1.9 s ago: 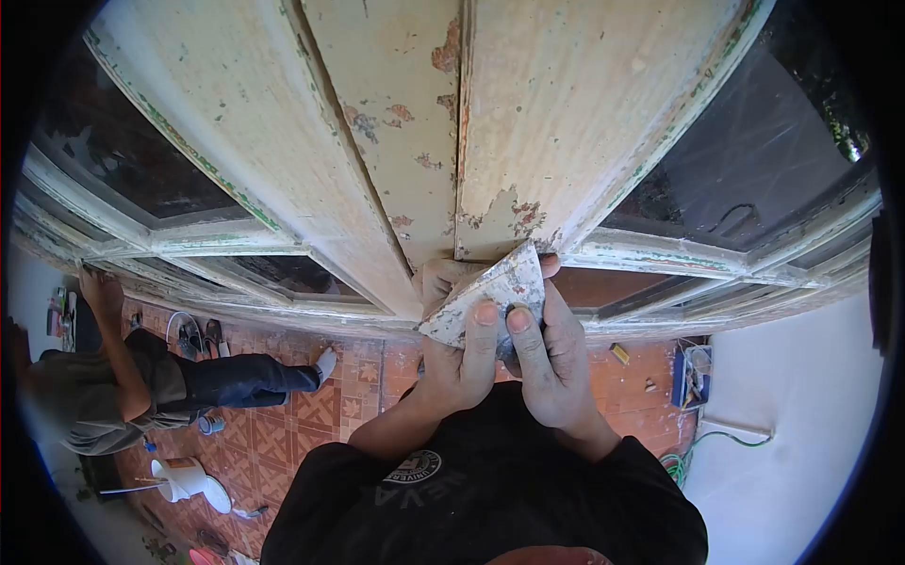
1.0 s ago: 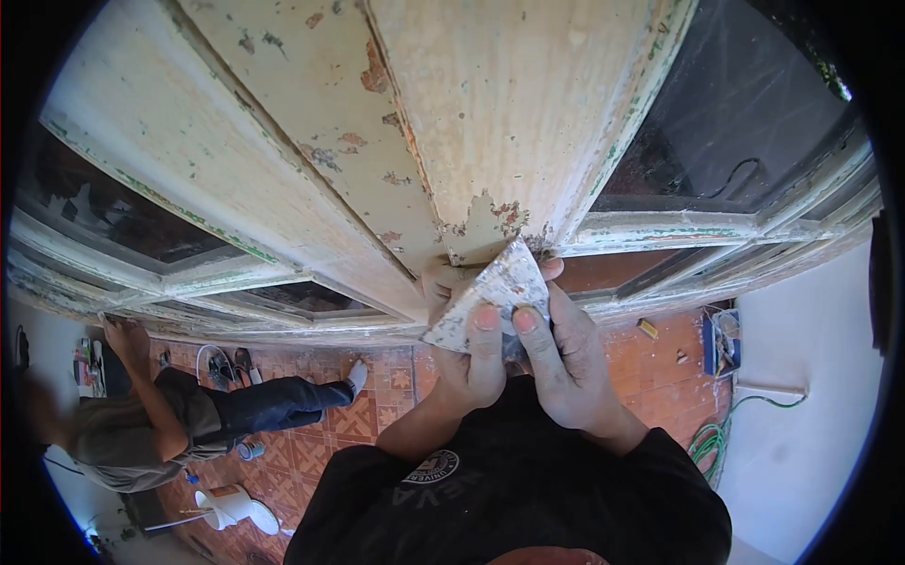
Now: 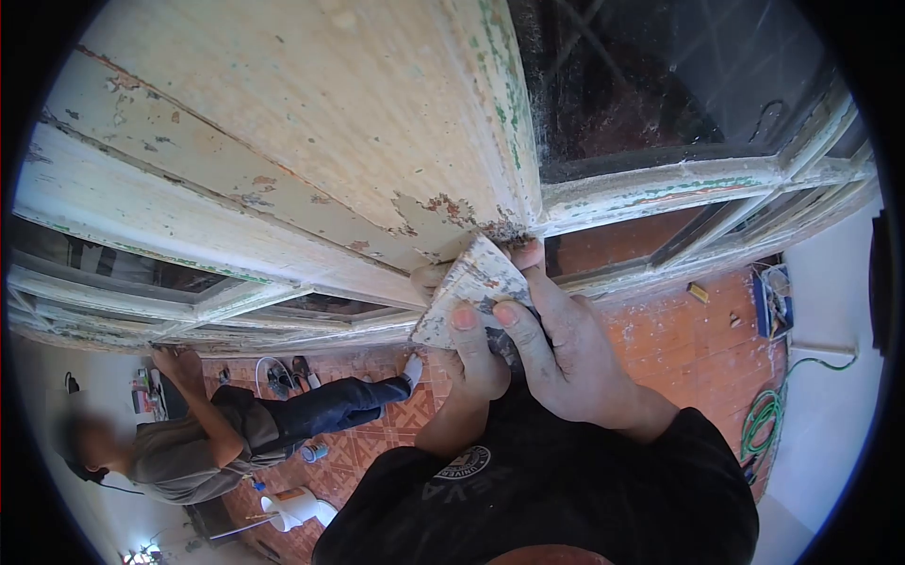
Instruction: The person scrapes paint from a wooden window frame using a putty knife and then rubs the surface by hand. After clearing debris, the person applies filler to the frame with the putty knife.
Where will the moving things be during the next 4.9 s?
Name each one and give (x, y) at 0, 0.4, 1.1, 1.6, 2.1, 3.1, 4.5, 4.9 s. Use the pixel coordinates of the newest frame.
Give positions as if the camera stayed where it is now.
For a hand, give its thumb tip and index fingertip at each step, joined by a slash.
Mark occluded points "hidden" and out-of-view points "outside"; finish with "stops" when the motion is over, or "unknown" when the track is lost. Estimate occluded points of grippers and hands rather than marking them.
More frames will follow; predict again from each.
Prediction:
left hand: (482, 311)/(475, 237) (475, 306)/(481, 241) (466, 305)/(474, 233) (455, 301)/(435, 251) (479, 283)/(410, 287) (500, 253)/(465, 289) (504, 253)/(503, 269) (516, 262)/(508, 267)
right hand: (504, 315)/(505, 283) (504, 311)/(506, 261) (505, 312)/(502, 262) (505, 303)/(502, 268) (498, 306)/(504, 247) (504, 305)/(513, 236) (509, 306)/(516, 240) (503, 302)/(512, 249)

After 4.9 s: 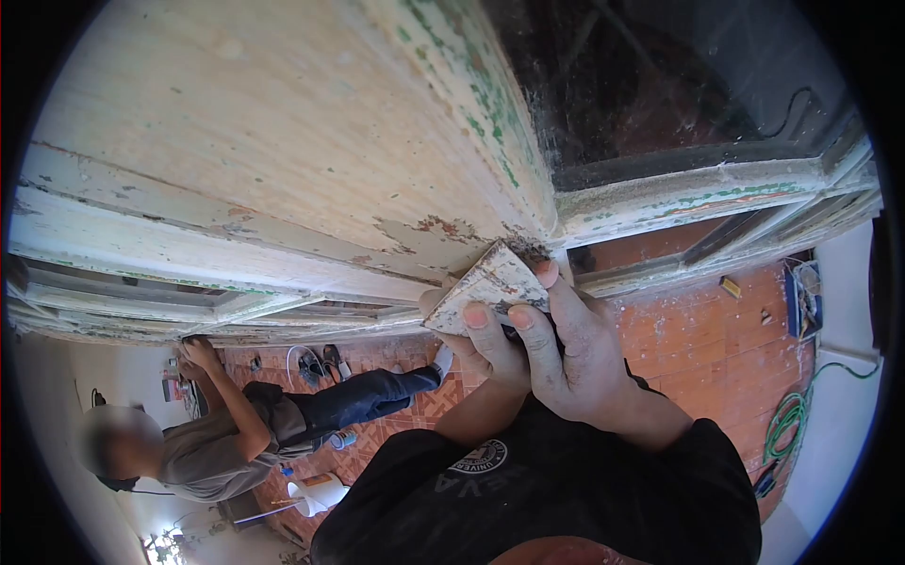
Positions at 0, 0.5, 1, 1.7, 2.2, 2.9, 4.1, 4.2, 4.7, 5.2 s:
paint-crusted metal putty knife: (495, 297) (480, 296) (483, 296) (480, 301) (473, 304) (480, 297) (490, 300) (470, 297) (677, 317) (747, 306)
left hand: (535, 270)/(523, 281) (515, 260)/(504, 265) (531, 274)/(511, 293) (524, 275)/(499, 302) (510, 266)/(488, 308) (482, 259)/(503, 306) (525, 276)/(502, 294) (525, 267)/(494, 292) (503, 371)/(399, 290) (604, 173)/(307, 87)
right hand: (517, 318)/(527, 262) (511, 318)/(508, 250) (518, 326)/(520, 255) (512, 325)/(514, 261) (500, 331)/(496, 283) (509, 318)/(504, 267) (509, 331)/(518, 268) (501, 331)/(512, 269) (673, 337)/(672, 294) (738, 341)/(756, 285)

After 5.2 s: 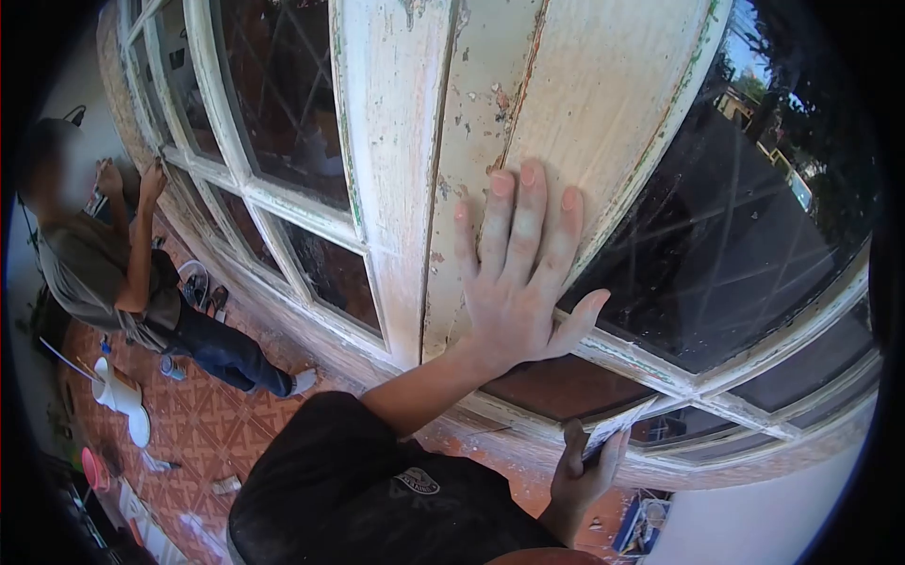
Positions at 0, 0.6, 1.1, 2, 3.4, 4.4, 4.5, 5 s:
paint-crusted metal putty knife: (608, 429) (585, 406) (448, 350) (453, 324) (457, 315) stops
left hand: (596, 298)/(561, 207) (506, 439)/(512, 364) (423, 333)/(482, 332) (437, 311)/(431, 284) (446, 319)/(429, 293) (446, 323)/(433, 283) (442, 320)/(430, 282) (430, 335)/(418, 288)
right hand: (594, 447)/(619, 421) (579, 430)/(575, 396) (438, 404)/(485, 352) (465, 366)/(485, 330) (469, 340)/(494, 300) (468, 343)/(506, 306) (469, 338)/(505, 301) (468, 332)/(502, 291)

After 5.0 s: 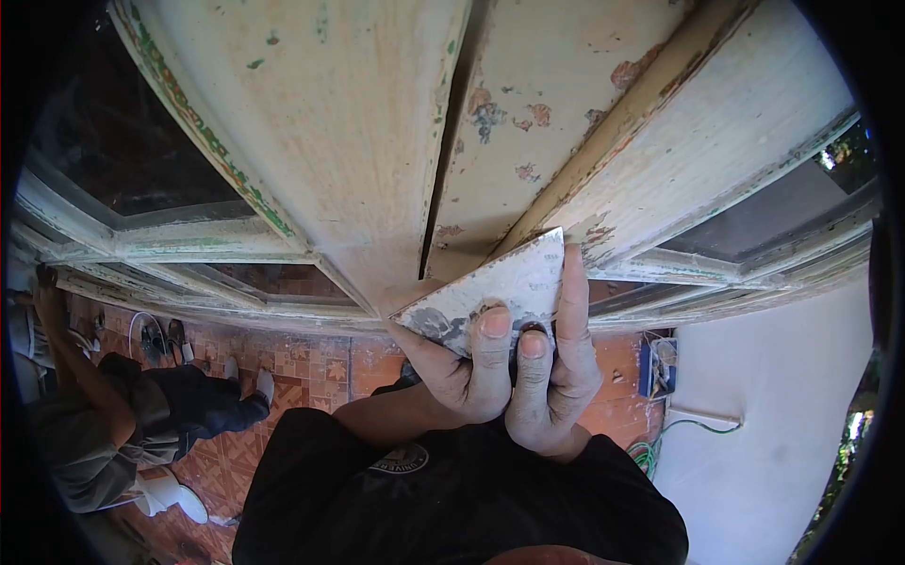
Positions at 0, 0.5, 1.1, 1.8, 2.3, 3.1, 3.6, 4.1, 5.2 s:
paint-crusted metal putty knife: (506, 301) (507, 301) (515, 297) (518, 301) (533, 297) (546, 289) (551, 291) (562, 297) (704, 387)
left hand: (482, 350)/(424, 282) (489, 328)/(452, 286) (495, 339)/(431, 269) (506, 327)/(426, 258) (539, 348)/(443, 262) (523, 315)/(459, 257) (523, 315)/(438, 228) (528, 339)/(458, 249) (672, 427)/(672, 389)
right hand: (550, 338)/(567, 252) (539, 342)/(562, 256) (553, 340)/(578, 256) (560, 339)/(582, 253) (572, 338)/(592, 247) (588, 337)/(604, 247) (591, 340)/(613, 250) (597, 341)/(621, 252) (592, 425)/(654, 314)

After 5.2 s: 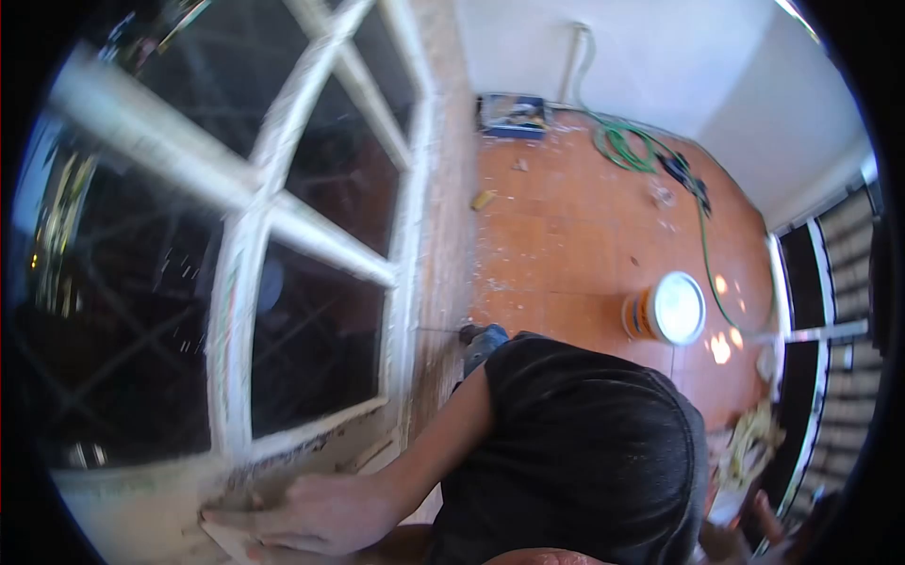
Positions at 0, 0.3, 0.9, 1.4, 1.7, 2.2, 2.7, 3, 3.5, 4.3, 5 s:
paint-crusted metal putty knife: (231, 538) (235, 524) (246, 538) (247, 541) (232, 545) (227, 550) (236, 542) (252, 538) (242, 539) (239, 541) (234, 548)
left hand: (430, 323)/(384, 310) (464, 303)/(416, 291) (264, 524)/(248, 562) (280, 526)/(258, 556) (263, 526)/(236, 558) (242, 523)/(227, 555) (280, 538)/(249, 557) (293, 538)/(265, 550) (284, 548)/(261, 563) (278, 518)/(254, 562) (268, 541)/(239, 563)
right hand: (296, 560)/(223, 516) (285, 541)/(234, 513) (265, 527)/(219, 505) (259, 538)/(219, 511) (242, 549)/(213, 528) (250, 558)/(219, 529) outside/(210, 551) outside/(217, 561) (239, 553)/(210, 525) (245, 558)/(206, 529) (253, 560)/(216, 538)

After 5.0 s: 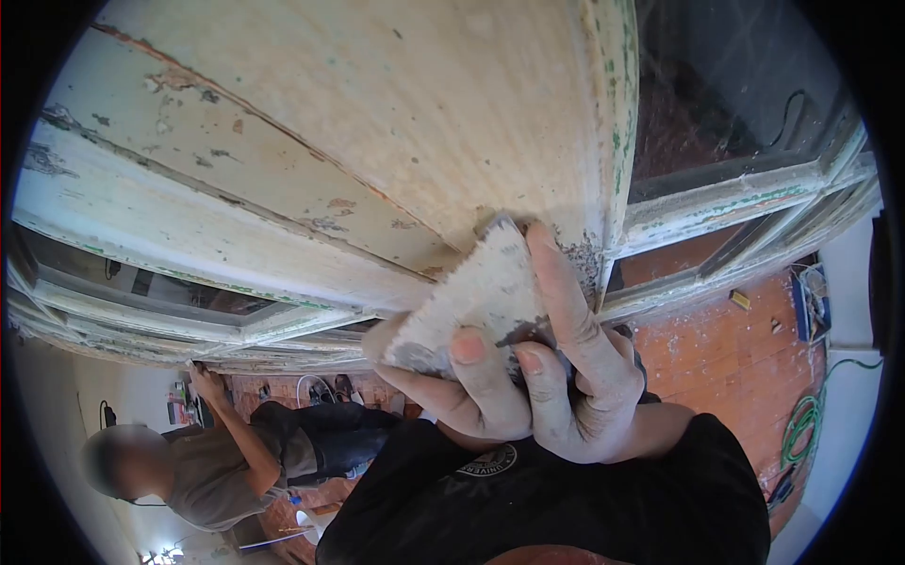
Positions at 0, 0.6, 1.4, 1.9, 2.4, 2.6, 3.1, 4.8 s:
paint-crusted metal putty knife: (486, 311) (497, 315) (489, 309) (487, 311) (481, 317) (469, 308) (482, 305) (521, 307)
left hand: (530, 354)/(437, 320) (490, 354)/(415, 305) (452, 358)/(383, 307) (460, 352)/(409, 302) (456, 359)/(398, 310) (460, 346)/(416, 298) (451, 330)/(392, 299) (470, 339)/(425, 310)
right hand: (495, 361)/(546, 304) (526, 355)/(570, 274) (475, 358)/(496, 310) (438, 344)/(441, 340) (453, 329)/(448, 329) (437, 330)/(438, 328) (461, 364)/(510, 316) (547, 337)/(565, 248)

